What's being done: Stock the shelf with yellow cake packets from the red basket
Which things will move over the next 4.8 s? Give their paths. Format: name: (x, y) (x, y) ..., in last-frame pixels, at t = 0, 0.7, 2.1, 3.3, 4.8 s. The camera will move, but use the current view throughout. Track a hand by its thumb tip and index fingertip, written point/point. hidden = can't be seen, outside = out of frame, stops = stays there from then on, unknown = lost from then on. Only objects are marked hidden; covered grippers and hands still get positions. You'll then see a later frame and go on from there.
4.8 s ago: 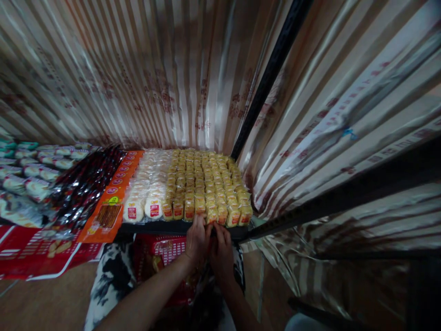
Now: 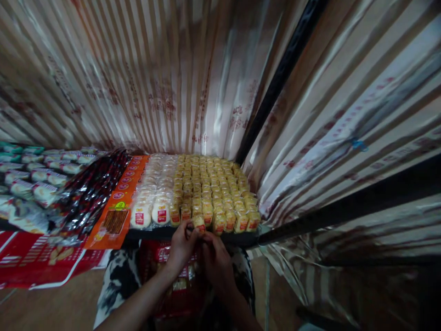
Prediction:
yellow cake packet: (199, 224) (202, 233) (206, 219) (207, 220) (207, 223)
left hand: (197, 227)/(194, 223) (203, 242)/(198, 233) (206, 226)/(204, 230) (206, 231)/(208, 232) unknown
right hand: (207, 242)/(203, 232) (211, 240)/(213, 233) (213, 226)/(207, 215) (223, 198)/(225, 184) unknown

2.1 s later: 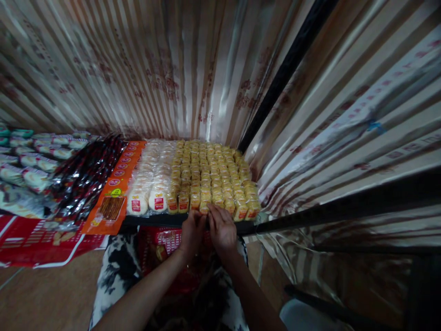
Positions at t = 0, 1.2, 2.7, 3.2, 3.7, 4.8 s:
yellow cake packet: hidden hidden hidden hidden (182, 247) (192, 212)
right hand: (211, 215)/(206, 204) (224, 188)/(226, 173) unknown

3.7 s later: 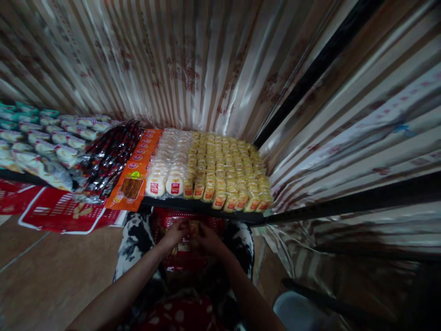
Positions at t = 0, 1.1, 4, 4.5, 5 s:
yellow cake packet: (194, 230) (208, 199) stops
right hand: (194, 235)/(191, 227) (211, 221)/(208, 212) unknown

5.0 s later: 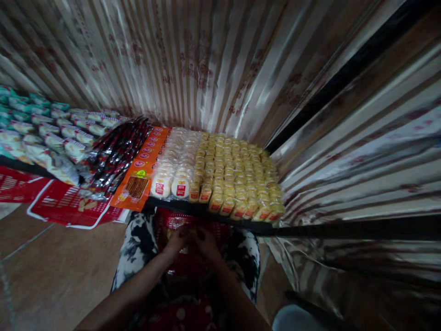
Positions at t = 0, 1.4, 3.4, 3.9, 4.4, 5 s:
yellow cake packet: hidden hidden hidden hidden (181, 247) (192, 236)
left hand: (193, 235)/(192, 231) (203, 204)/(198, 195) unknown
right hand: (194, 234)/(192, 229) (206, 222)/(207, 206) (188, 241)/(189, 238) unknown

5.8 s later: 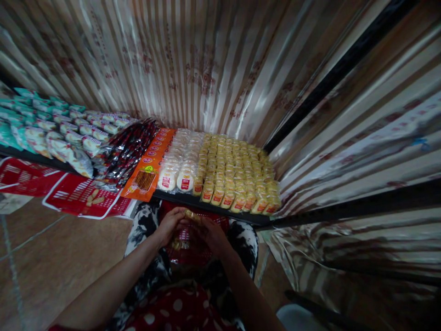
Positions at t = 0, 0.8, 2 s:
yellow cake packet: (194, 217) (196, 202) (198, 188)
left hand: (187, 214)/(187, 212) (192, 199)/(191, 194) (197, 194)/(191, 181)
right hand: (202, 218)/(198, 219) (201, 209)/(196, 213) (216, 212)/(211, 206)

